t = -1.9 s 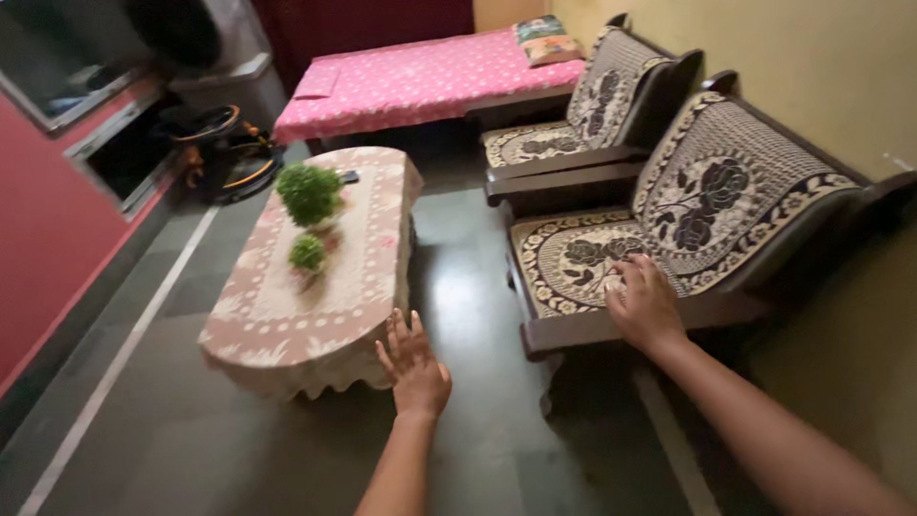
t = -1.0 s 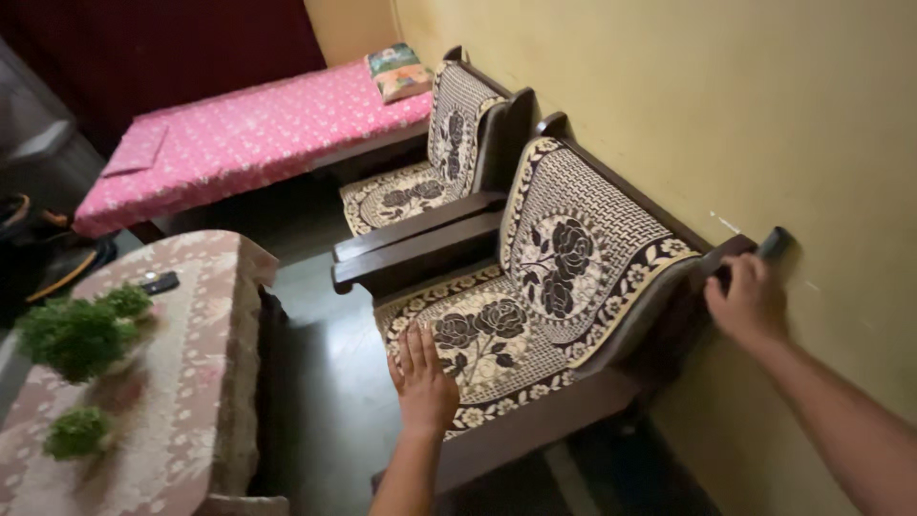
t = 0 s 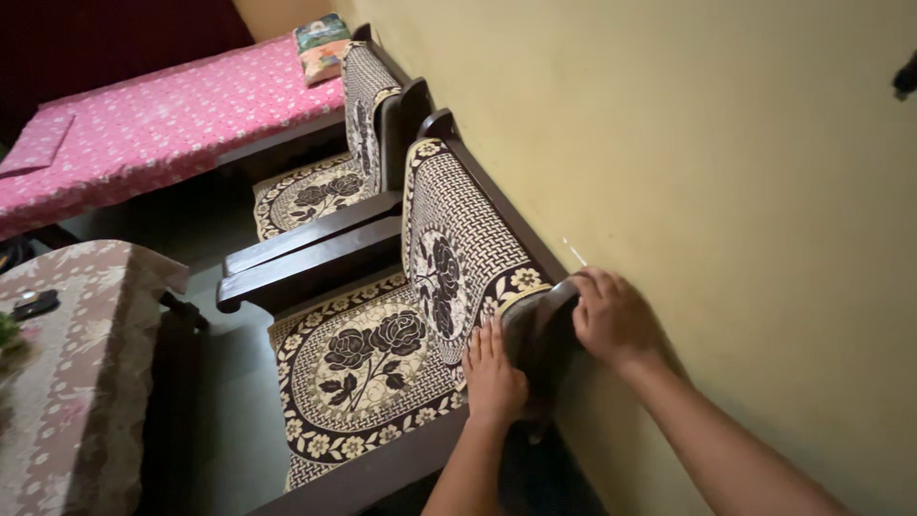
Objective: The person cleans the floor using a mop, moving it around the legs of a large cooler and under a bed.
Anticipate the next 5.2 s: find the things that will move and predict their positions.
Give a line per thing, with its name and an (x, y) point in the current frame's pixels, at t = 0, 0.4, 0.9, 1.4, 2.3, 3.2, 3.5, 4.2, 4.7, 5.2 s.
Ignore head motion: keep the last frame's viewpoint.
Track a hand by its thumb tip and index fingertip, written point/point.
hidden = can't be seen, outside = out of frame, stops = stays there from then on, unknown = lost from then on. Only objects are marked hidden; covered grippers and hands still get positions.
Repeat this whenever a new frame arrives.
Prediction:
mop with dark handle and blue head: (594, 331) (587, 338) (567, 391) (541, 398) (456, 470) outside outside outside outside outside
left hand: (511, 372)/(491, 319) (508, 405)/(484, 356) (485, 434)/(455, 388) (551, 417)/(515, 357) (461, 388)/(452, 375) (205, 497)/(189, 486) outside (15, 491)/outside outside (14, 397)/(9, 376)
right hand: (582, 301)/(577, 279) (588, 288)/(588, 280) (579, 318)/(577, 341) (526, 329)/(533, 353) (402, 329)/(424, 349) (96, 459)/(148, 469) outside outside outside outside

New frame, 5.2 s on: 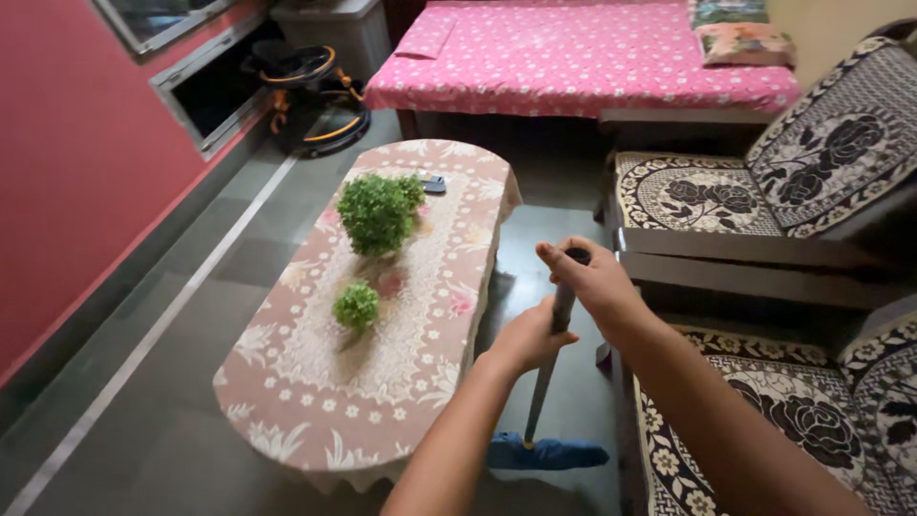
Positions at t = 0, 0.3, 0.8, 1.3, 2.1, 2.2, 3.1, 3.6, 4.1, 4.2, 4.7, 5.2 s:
mop with dark handle and blue head: (543, 381) (537, 351) (553, 262) (573, 193) (583, 120) (580, 113) (539, 62) (496, 44) (452, 28) (443, 27) (398, 22) (343, 14)
left hand: (575, 339)/(561, 310) (574, 322)/(566, 294) (580, 247)/(577, 227) (591, 183)/(585, 174) (597, 118)/(596, 111) (593, 111)/(592, 104) (541, 63)/(536, 58) (499, 43)/(495, 40) (449, 27)/(442, 30) (439, 24)/(433, 27) (393, 24)/(386, 28) (341, 17)/(337, 21)
right hand: (543, 249)/(552, 268) (553, 229)/(562, 251) (572, 159)/(575, 176) (586, 112)/(587, 124) (596, 57)/(594, 63) (595, 51)/(592, 56) (532, 12)/(529, 18) outside/(480, 2) outside outside outside outside

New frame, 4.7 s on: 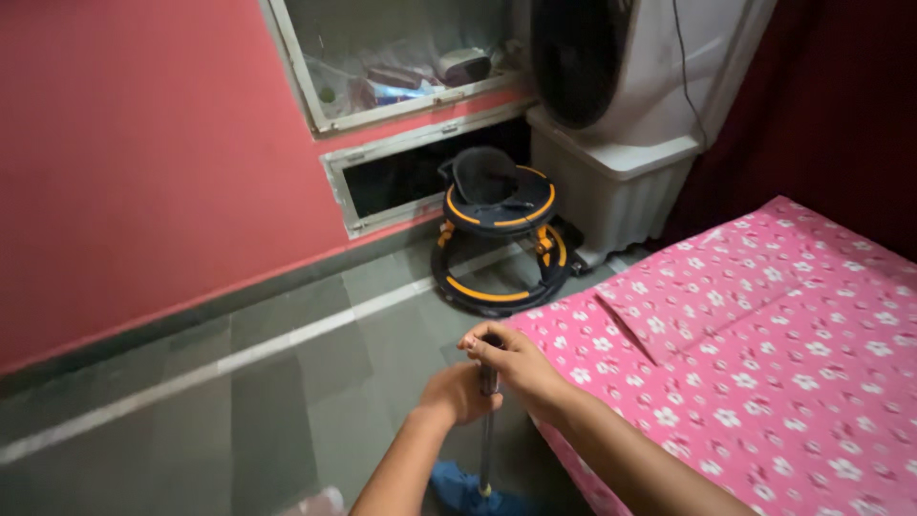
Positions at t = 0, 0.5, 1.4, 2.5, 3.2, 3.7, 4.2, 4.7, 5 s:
mop with dark handle and blue head: (487, 433) (429, 303) (484, 185) (561, 160) (673, 147) (692, 147) (664, 185) (656, 189) (652, 190)
left hand: (495, 402)/(487, 388) (447, 288)/(441, 286) (503, 186)/(503, 185) (598, 152)/(614, 156) (688, 164)/(691, 171) (713, 161)/(709, 170) (673, 206)/(671, 211) (655, 190)/(651, 209) (653, 182)/(648, 200)
right hand: (471, 343)/(466, 349) (429, 231)/(428, 234) (482, 131)/(481, 139) (632, 90)/(632, 91) (685, 99)/(697, 98) (701, 110)/(703, 113) (664, 178)/(667, 183) (638, 191)/(650, 203) (617, 210)/(627, 217)

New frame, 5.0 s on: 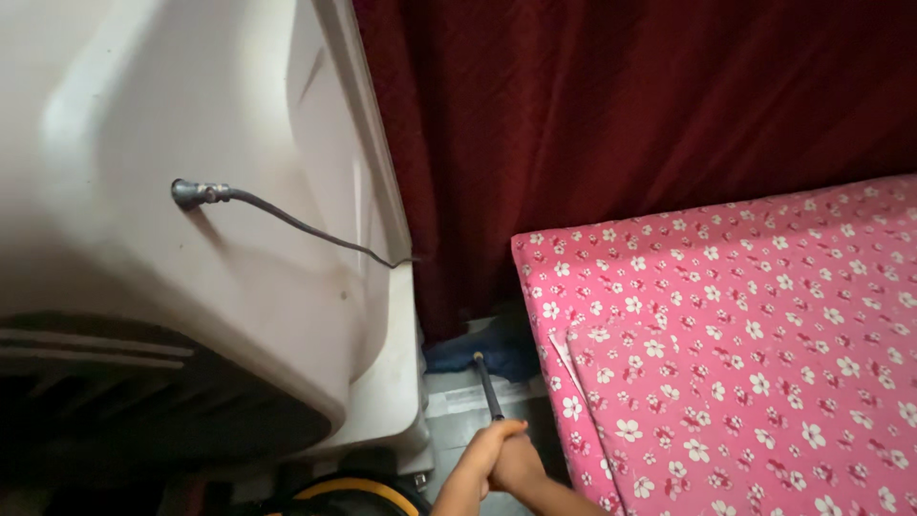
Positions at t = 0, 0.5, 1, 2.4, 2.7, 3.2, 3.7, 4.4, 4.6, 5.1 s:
mop with dark handle and blue head: (490, 394) (493, 359) (493, 379) (505, 423) (500, 417) (489, 371) (488, 364) (495, 400) stops
left hand: (521, 419)/(529, 433) (538, 378)/(499, 367) (544, 425)/(532, 415) outside/(564, 453) outside/(551, 474) (516, 451)/(524, 418) (510, 433)/(515, 409) (532, 467)/(538, 447) (539, 467)/(544, 453) (537, 484)/(545, 460)
right hand: (489, 464)/(496, 444) (492, 394)/(492, 389) (482, 424)/(482, 424) (518, 474)/(525, 467) (505, 471)/(508, 472) (489, 416)/(489, 423) (487, 413)/(485, 422) (496, 439)/(490, 449) stops

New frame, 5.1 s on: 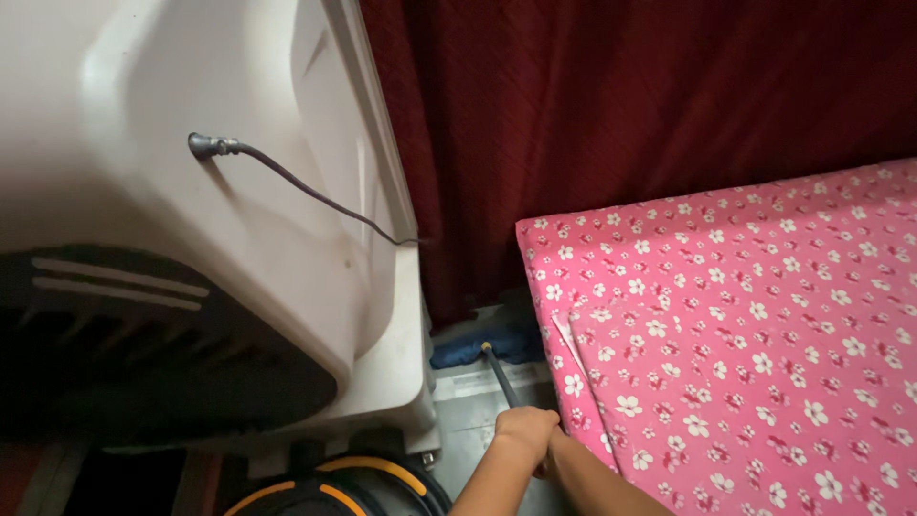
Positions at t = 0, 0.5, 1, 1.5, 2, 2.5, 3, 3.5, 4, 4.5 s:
mop with dark handle and blue head: (503, 381) (491, 338) (488, 340) (501, 369) (520, 391) (534, 411) (523, 414) (516, 423) (502, 439) (497, 466)
left hand: (541, 452)/(548, 430) (510, 398)/(518, 382) (508, 395)/(513, 383) (531, 443)/(531, 412) (549, 440)/(541, 399) (560, 471)/(557, 447) (565, 475)/(562, 451) (551, 498)/(549, 469) outside/(540, 494) outside
right hand: (504, 416)/(495, 427) (485, 375)/(476, 387) (485, 371)/(474, 383) (505, 386)/(485, 393) (526, 408)/(514, 424) (533, 435)/(521, 441) (531, 436)/(524, 445) (519, 451)/(514, 462) (514, 475)/(510, 483) (510, 510)/outside

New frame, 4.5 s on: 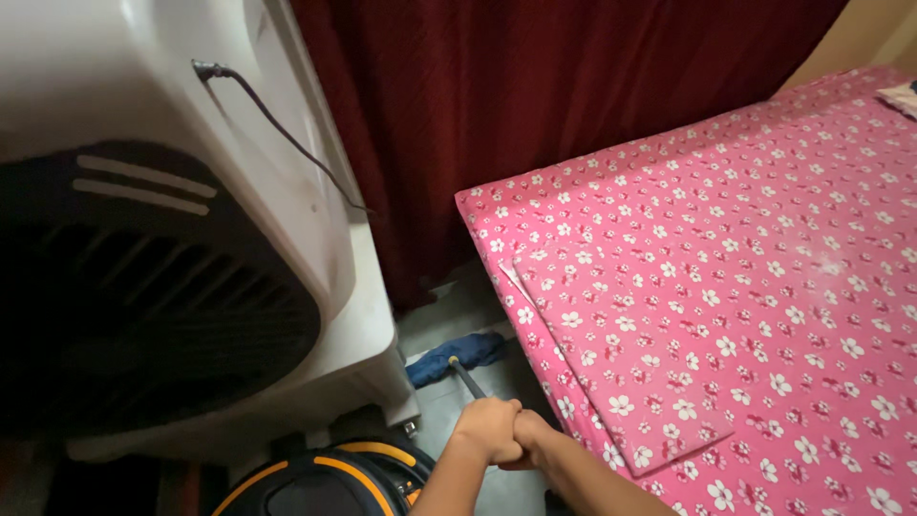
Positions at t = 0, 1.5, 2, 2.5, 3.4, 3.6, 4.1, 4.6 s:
mop with dark handle and blue head: (470, 383) (459, 376) (456, 391) (453, 379) (468, 378) (485, 386) (475, 361) (483, 400)
left hand: (507, 445)/(511, 423) (488, 443)/(492, 417) (488, 456)/(491, 434) (471, 449)/(476, 420) (495, 441)/(494, 420) (504, 441)/(502, 420) (507, 433)/(504, 416) (519, 470)/(516, 450)
right hand: (488, 422)/(486, 429) (469, 413)/(471, 425) (468, 419)/(459, 426) (462, 414)/(455, 422) (484, 410)/(474, 417) (493, 407)/(482, 414) (491, 404)/(482, 406) (510, 436)/(501, 442)

